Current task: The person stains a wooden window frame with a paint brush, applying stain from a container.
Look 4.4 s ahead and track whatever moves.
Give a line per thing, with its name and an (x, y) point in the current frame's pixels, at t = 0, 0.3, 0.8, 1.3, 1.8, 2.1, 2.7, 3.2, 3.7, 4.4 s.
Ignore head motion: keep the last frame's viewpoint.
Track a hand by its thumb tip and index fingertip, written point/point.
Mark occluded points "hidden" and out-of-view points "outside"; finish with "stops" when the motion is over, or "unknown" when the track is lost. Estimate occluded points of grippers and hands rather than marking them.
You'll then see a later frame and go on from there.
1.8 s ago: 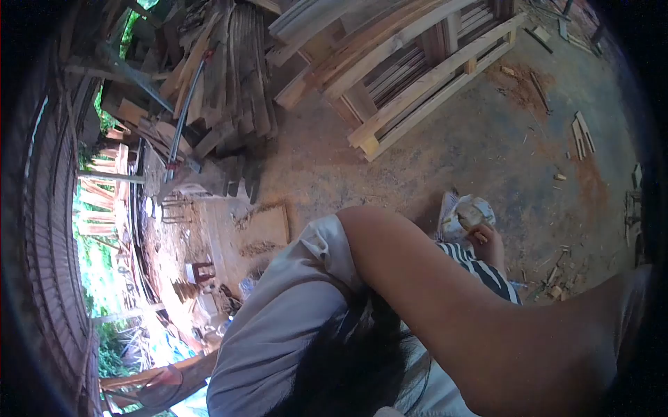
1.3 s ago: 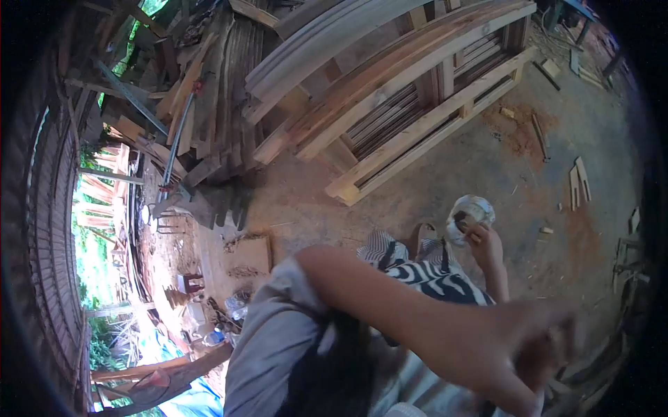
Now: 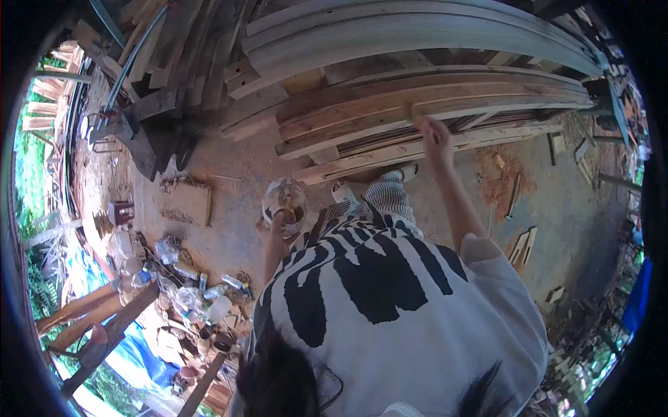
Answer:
clear plastic stain container: (284, 204) (289, 206) (301, 196) (306, 186) (364, 174) (367, 173) (379, 184) (283, 194) (267, 230) (265, 212)
wooden-handled paint brush: (415, 115) (338, 134) (458, 112) (343, 150) (366, 187) (390, 191) (402, 203) (408, 84) (249, 80) (390, 50)
left hand: (282, 216)/(264, 216) (286, 216)/(273, 218) (299, 206)/(280, 211) (304, 200)/(282, 200) (353, 182)/(346, 170) (361, 179)/(334, 160) (375, 199)/(345, 166) (277, 199)/(262, 197) (263, 238)/(255, 247) (260, 226)/(251, 234)
right hand: (420, 128)/(420, 122) (342, 148)/(338, 140) (455, 125)/(452, 121) (362, 155)/(356, 152) (372, 196)/(363, 188) (391, 201)/(389, 191) (405, 215)/(406, 202) (428, 111)/(428, 100) (272, 111)/(263, 101) (397, 80)/(398, 69)

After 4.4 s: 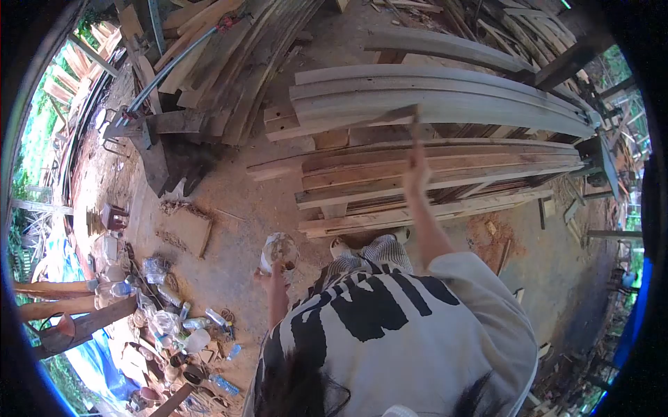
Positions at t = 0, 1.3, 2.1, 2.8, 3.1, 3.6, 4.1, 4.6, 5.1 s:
clear plastic stain container: (279, 253) (301, 240) (307, 241) (320, 238) (361, 237) (397, 239) (394, 252) (397, 255) (400, 256)
wooden-handled paint brush: (415, 125) (411, 120) (466, 138) (494, 126) (477, 128) (498, 131) (522, 140) (516, 149) (519, 134)
left hand: (275, 265)/(260, 272) (296, 242)/(295, 248) (305, 246)/(286, 243) (322, 247)/(296, 244) (363, 243)/(333, 243) (400, 244)/(369, 247) (397, 256)/(367, 259) (400, 257)/(370, 261) (404, 261)/(374, 265)
right hand: (418, 152)/(419, 142) (431, 147)/(426, 138) (462, 158)/(467, 148) (500, 145)/(499, 136) (487, 150)/(489, 139) (509, 159)/(509, 148) (523, 154)/(519, 152) (521, 154)/(518, 155) (516, 153)/(518, 145)

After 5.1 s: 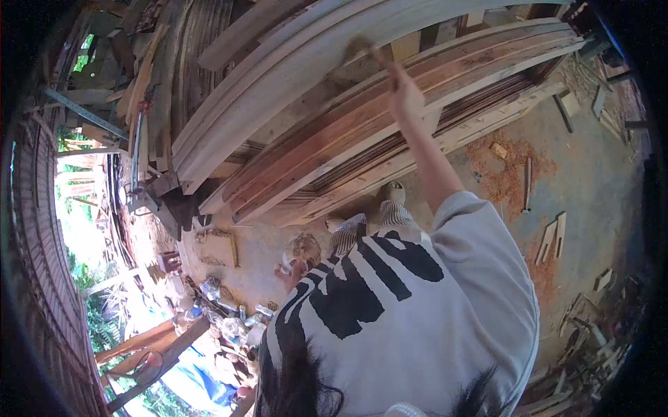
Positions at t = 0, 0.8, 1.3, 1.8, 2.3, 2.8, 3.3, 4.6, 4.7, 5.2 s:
clear plastic stain container: (302, 252) (305, 235) (337, 239) (355, 249) (400, 244) (466, 245) (485, 233) (387, 164) (375, 163) (336, 202)
wooden-handled paint brush: (374, 53) (326, 230) (344, 253) (364, 272) (422, 265) (482, 257) (508, 250) (412, 175) (405, 166) (422, 19)
left hand: (295, 260)/(280, 265) (301, 246)/(283, 241) (328, 249)/(316, 227) (345, 255)/(338, 232) (391, 252)/(382, 225) (465, 256)/(448, 230) (482, 246)/(464, 219) (384, 177)/(359, 164) (374, 175)/(348, 165) (341, 213)/(322, 222)
right hand: (383, 84)/(384, 70) (343, 230)/(345, 225) (348, 261)/(350, 253) (368, 284)/(369, 273) (423, 279)/(424, 267) (485, 267)/(483, 258) (511, 261)/(508, 251) (438, 179)/(429, 166) (430, 168)/(425, 159) (449, 31)/(446, 35)

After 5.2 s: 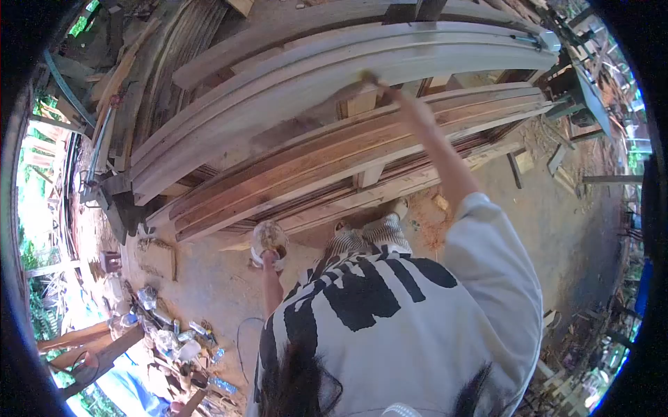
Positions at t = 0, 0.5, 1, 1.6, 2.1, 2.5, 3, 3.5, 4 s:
clear plastic stain container: (268, 242) (280, 240) (289, 251) (293, 243) (298, 235) (348, 216) (368, 227) (380, 208) (424, 187)
wooden-handled paint brush: (379, 84) (343, 123) (360, 123) (391, 102) (404, 82) (450, 76) (486, 79) (522, 75) (494, 74)
left hand: (271, 254)/(254, 258) (284, 250)/(264, 256) (291, 256)/(268, 263) (296, 246)/(269, 252) (296, 243)/(269, 250) (353, 223)/(315, 230) (368, 226)/(328, 233) (389, 218)/(348, 216) (429, 193)/(397, 180)
right hand: (401, 99)/(398, 102) (359, 137)/(362, 138) (375, 137)/(376, 135) (389, 127)/(393, 123) (422, 108)/(419, 103) (455, 97)/(453, 90) (482, 96)/(481, 94) (519, 88)/(519, 85) (503, 93)/(500, 86)

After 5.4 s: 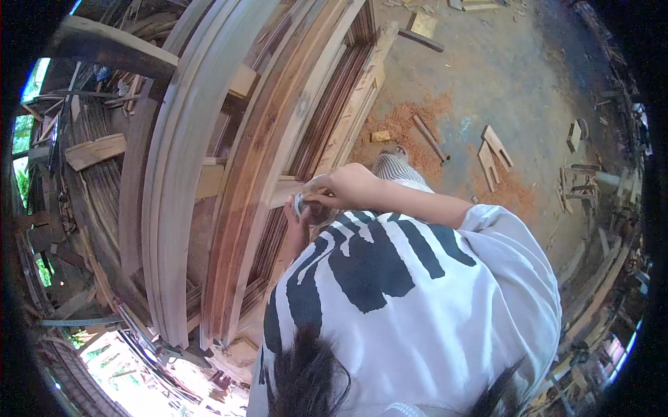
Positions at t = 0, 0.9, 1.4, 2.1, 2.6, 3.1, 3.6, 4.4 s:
clear plastic stain container: (313, 203) (424, 115) (399, 89) (352, 80) (303, 77) (337, 138) (338, 135) (341, 144)
wooden-handled paint brush: (316, 196) (462, 80) (432, 61) (354, 50) (316, 38) (245, 13) outside outside
left hand: (309, 208)/(294, 196) (430, 126)/(410, 107) (402, 94)/(379, 83) (345, 89)/(328, 77) (301, 80)/(290, 82) (337, 141)/(330, 158) (345, 139)/(323, 157) (345, 148)/(327, 167)
right hand: (320, 199)/(324, 189) (463, 74)/(464, 77) (438, 62)/(429, 55) (365, 55)/(357, 49) (330, 31)/(322, 34) (267, 8)/(260, 9) outside outside

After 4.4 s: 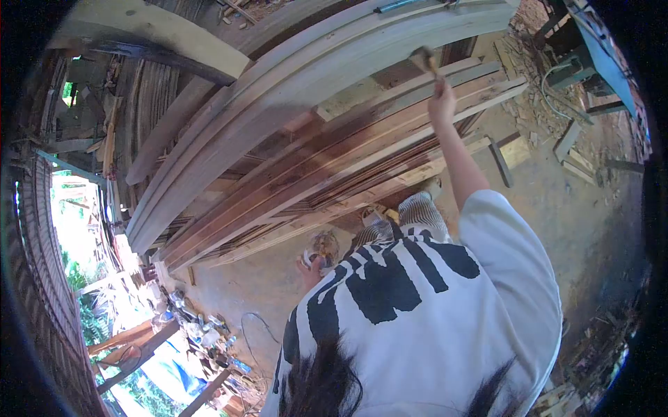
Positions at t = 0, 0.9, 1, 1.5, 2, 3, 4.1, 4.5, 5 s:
clear plastic stain container: (322, 250) (383, 223) (385, 220) (400, 211) (409, 221) (414, 237) (403, 247) (396, 247) (390, 252)
wooden-handled paint brush: (430, 65) (510, 24) (545, 30) (473, 54) (513, 52) (505, 58) (521, 69) (536, 75) (501, 76)
left hand: (317, 260)/(300, 256) (377, 230)/(357, 233) (390, 227)/(369, 230) (415, 221)/(392, 225) (418, 224)/(395, 229) (418, 238)/(396, 244) (404, 250)/(388, 257) (396, 251)/(382, 259) (389, 258)/(377, 265)
right hand: (433, 85)/(432, 76) (525, 43)/(524, 36) (542, 43)/(541, 36) (492, 74)/(487, 60) (517, 64)/(514, 60) (512, 72)/(510, 68) (516, 82)/(515, 85) (536, 86)/(535, 85) (507, 84)/(506, 82)

